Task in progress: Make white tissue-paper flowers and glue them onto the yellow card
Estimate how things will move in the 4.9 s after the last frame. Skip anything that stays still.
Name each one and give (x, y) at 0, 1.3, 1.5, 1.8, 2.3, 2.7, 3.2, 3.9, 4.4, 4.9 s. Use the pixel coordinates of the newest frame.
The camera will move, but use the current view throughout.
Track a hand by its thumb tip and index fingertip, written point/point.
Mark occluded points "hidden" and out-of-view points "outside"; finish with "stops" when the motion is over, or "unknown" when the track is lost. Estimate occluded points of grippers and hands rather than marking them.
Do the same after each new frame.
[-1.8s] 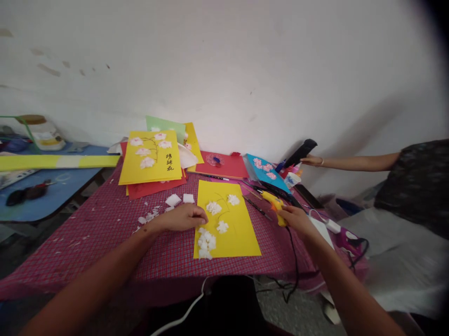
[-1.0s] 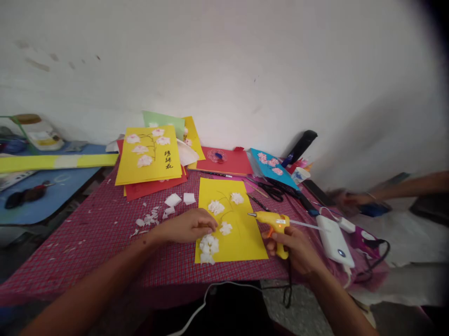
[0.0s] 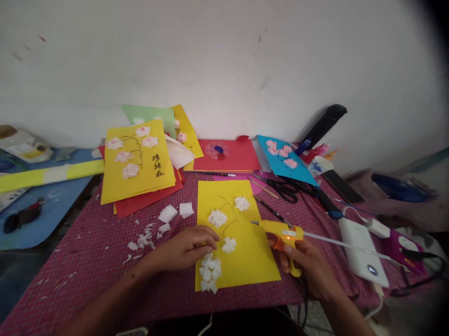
yellow hot glue gun: (284, 233) (255, 233) (255, 231) (253, 231) stops
right hand: (283, 246)/(275, 248) (262, 245)/(253, 241) (261, 243)/(256, 244) (260, 243)/(256, 245) (259, 242)/(255, 243) (260, 241)/(263, 248) (258, 240)/(260, 247) (261, 242)/(268, 251) (262, 242)/(268, 250) (258, 241)/(259, 246)

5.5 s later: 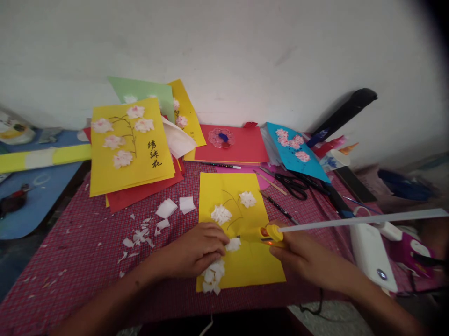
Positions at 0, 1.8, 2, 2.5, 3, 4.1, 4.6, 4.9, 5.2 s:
yellow hot glue gun: (264, 233) (245, 229) (246, 227) (248, 227) (244, 230) (246, 229) (249, 228) (262, 227) (276, 227)
left hand: (222, 257)/(227, 261) (214, 247)/(216, 252) (214, 246)/(217, 252) (214, 247)/(217, 252) (214, 247)/(217, 252) (214, 246)/(216, 251) (214, 246)/(217, 252) (213, 246)/(216, 252) (213, 239)/(218, 244)
right hand: (272, 247)/(277, 254) (254, 240)/(258, 243) (255, 239)/(260, 244) (256, 239)/(256, 242) (253, 243)/(249, 243) (253, 243)/(252, 245) (256, 240)/(256, 243) unknown

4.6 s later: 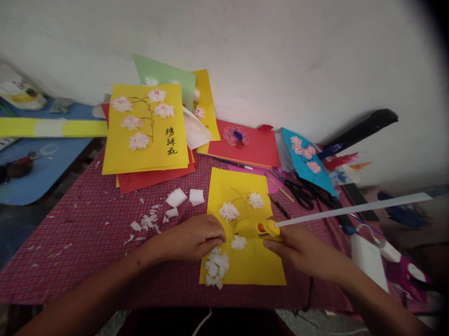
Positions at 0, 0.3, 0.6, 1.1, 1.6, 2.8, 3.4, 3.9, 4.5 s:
yellow hot glue gun: (260, 229) (273, 230) (287, 231) (298, 237) (305, 237) (311, 236) stops
white tissue-paper petal: hidden hidden (219, 232) (219, 221) (220, 227) (238, 233) stops
left hand: (224, 241)/(225, 247) (223, 241)/(224, 247) (224, 235)/(228, 240) (224, 221)/(224, 220) (229, 230)/(227, 229) (246, 234)/(245, 239) (240, 228)/(246, 228) (238, 233)/(241, 233) (238, 233)/(245, 228)

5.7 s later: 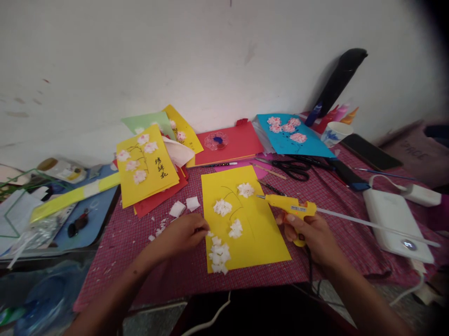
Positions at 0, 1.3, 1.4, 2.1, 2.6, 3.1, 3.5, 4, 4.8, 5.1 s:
white tissue-paper petal: (210, 233) (232, 219) (233, 220) (231, 219) (232, 219) (232, 220) (233, 221) (232, 224) hidden hidden
left hand: (205, 231)/(208, 236) (229, 220)/(227, 226) (229, 221)/(227, 227) (224, 222)/(225, 225) (228, 219)/(228, 224) (227, 221)/(223, 227) (228, 223)/(224, 228) (228, 224)/(231, 225) (230, 225)/(229, 227) (231, 226)/(232, 229)
right hand: (288, 214)/(281, 223) (286, 217)/(280, 223) (286, 217)/(281, 224) (285, 217)/(281, 225) (285, 217)/(281, 224) (285, 217)/(281, 224) (286, 218)/(282, 224) (285, 216)/(283, 228) (285, 216)/(285, 229) (285, 216)/(287, 230)

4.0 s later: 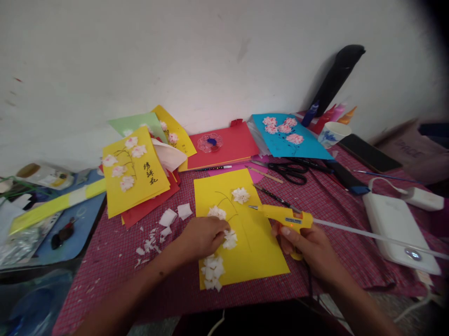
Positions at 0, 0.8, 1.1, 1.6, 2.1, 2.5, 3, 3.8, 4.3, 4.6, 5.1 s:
left hand: (222, 235)/(226, 235) (224, 235)/(223, 237) (225, 237)/(226, 239) (221, 240)/(232, 236) (220, 235)/(224, 233) (227, 236)/(221, 239) (227, 237)/(222, 240) (222, 236)/(219, 240) (221, 235)/(225, 234) (204, 242)/(210, 241) (206, 259)/(205, 265)

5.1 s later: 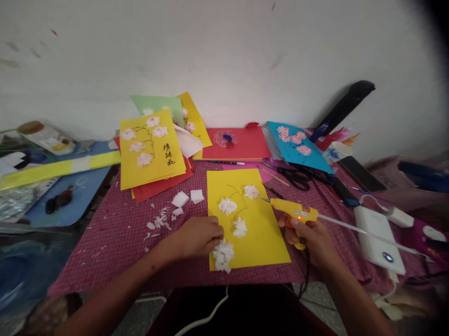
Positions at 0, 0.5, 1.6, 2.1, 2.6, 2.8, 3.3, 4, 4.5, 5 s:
yellow hot glue gun: (297, 212) (260, 225) (249, 228) (256, 226) (303, 222) (307, 222) (311, 224) stops
white tissue-paper petal: (222, 242) (218, 236) (218, 231) (218, 231) (219, 226) (219, 229) (221, 229) (222, 231) (224, 226) (234, 225)
left hand: (218, 239)/(215, 244) (214, 233)/(216, 239) (213, 231)/(212, 235) (213, 230)/(213, 235) (215, 227)/(214, 232) (214, 227)/(216, 230) (216, 232)/(224, 225) (217, 230)/(222, 231) (220, 226)/(215, 230) (229, 226)/(225, 229)
right hand: (292, 219)/(284, 225) (257, 241)/(265, 248) (251, 241)/(251, 241) (253, 241)/(256, 244) (297, 228)/(289, 234) (302, 229)/(291, 233) (304, 230)/(295, 236) stops

